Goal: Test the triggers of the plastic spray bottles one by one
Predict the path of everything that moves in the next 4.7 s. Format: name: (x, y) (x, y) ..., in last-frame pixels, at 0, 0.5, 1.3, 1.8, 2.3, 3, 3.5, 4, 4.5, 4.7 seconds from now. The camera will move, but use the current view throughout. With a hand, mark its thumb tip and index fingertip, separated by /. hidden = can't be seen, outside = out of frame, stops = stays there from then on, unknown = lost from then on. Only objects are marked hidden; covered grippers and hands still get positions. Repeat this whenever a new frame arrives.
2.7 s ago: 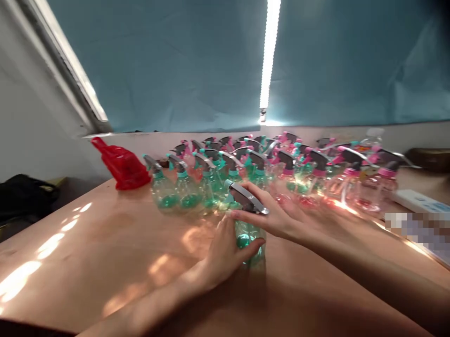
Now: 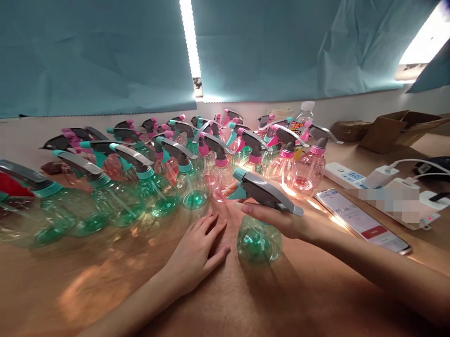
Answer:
right hand: (238, 208)/(234, 198) (237, 207)/(230, 194) (237, 213)/(230, 190) (237, 214)/(230, 192) (239, 211)/(232, 197) (238, 207)/(238, 199) (238, 208)/(230, 191) (236, 210)/(228, 192) stops

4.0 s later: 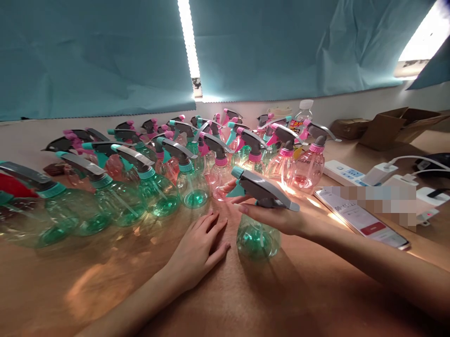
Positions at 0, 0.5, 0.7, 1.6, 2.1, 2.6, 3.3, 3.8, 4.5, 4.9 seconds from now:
right hand: (236, 207)/(228, 190) (236, 210)/(225, 186) (237, 208)/(226, 188) (244, 203)/(241, 201) (241, 202)/(260, 207) (239, 203)/(231, 193) (239, 205)/(231, 186) (238, 204)/(232, 187) (239, 206)/(242, 200) (238, 206)/(263, 206)

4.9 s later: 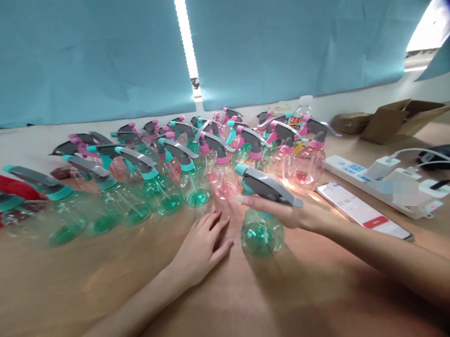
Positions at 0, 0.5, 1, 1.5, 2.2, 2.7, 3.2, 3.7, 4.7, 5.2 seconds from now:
green spray bottle: (263, 221) (262, 221) (262, 220) (262, 220) (263, 221) (262, 220) (264, 222) (263, 221) (244, 227) (147, 281)
left hand: (230, 240)/(229, 219) (230, 240)/(229, 219) (230, 240)/(230, 219) (230, 240)/(230, 219) (230, 240)/(229, 219) (229, 238)/(230, 219) (225, 234)/(230, 220) (225, 234)/(230, 219) (254, 266)/(231, 215) unknown
right hand: (239, 202)/(263, 202) (242, 201)/(233, 189) (239, 203)/(231, 188) (241, 204)/(232, 188) (240, 204)/(231, 187) (244, 198)/(241, 197) (245, 196)/(266, 201) (243, 201)/(233, 190) (223, 209)/(219, 194) outside/(26, 285)

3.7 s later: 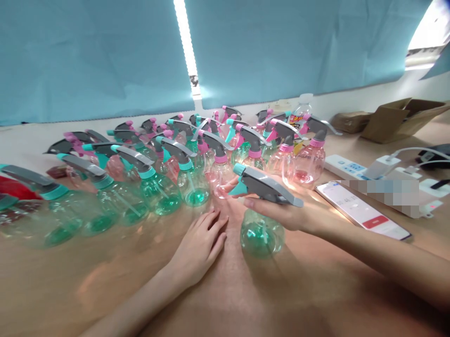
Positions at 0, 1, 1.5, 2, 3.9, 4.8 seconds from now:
green spray bottle: (262, 221) (243, 227) (145, 281) (6, 288) (34, 229) (34, 229)
green spray bottle: (18, 220) (18, 220) (18, 220) (18, 220) outside (266, 218)
left hand: (224, 233)/(229, 219) (253, 267)/(230, 215) unknown
right hand: (242, 201)/(232, 190) (221, 209)/(218, 194) outside/(18, 287) outside outside (253, 199)/(246, 187)

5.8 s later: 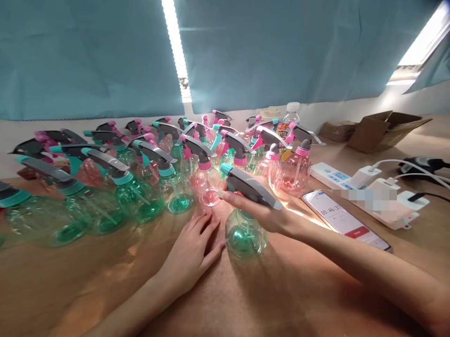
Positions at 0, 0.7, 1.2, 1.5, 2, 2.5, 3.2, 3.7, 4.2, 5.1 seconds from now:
right hand: (221, 196)/(233, 203) (221, 206)/(216, 188) (223, 205)/(216, 183) (223, 204)/(216, 184) (224, 202)/(217, 187) (224, 204)/(217, 195) (222, 204)/(223, 197) (222, 199)/(245, 205) (220, 207)/(208, 185) (220, 209)/(213, 186)

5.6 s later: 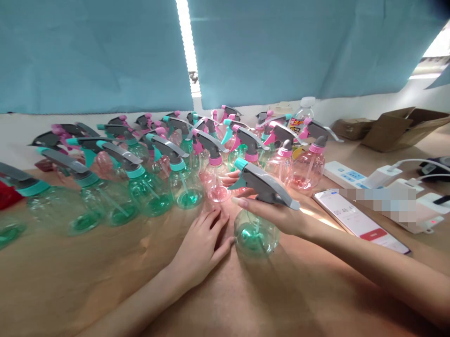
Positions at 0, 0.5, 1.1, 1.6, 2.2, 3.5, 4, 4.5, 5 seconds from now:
right hand: (235, 203)/(228, 182) (235, 202)/(229, 181) (236, 201)/(233, 191) (235, 197)/(244, 200) (235, 198)/(235, 197) (237, 202)/(236, 198) (237, 202)/(233, 194) (237, 203)/(234, 194) (237, 199)/(238, 194)

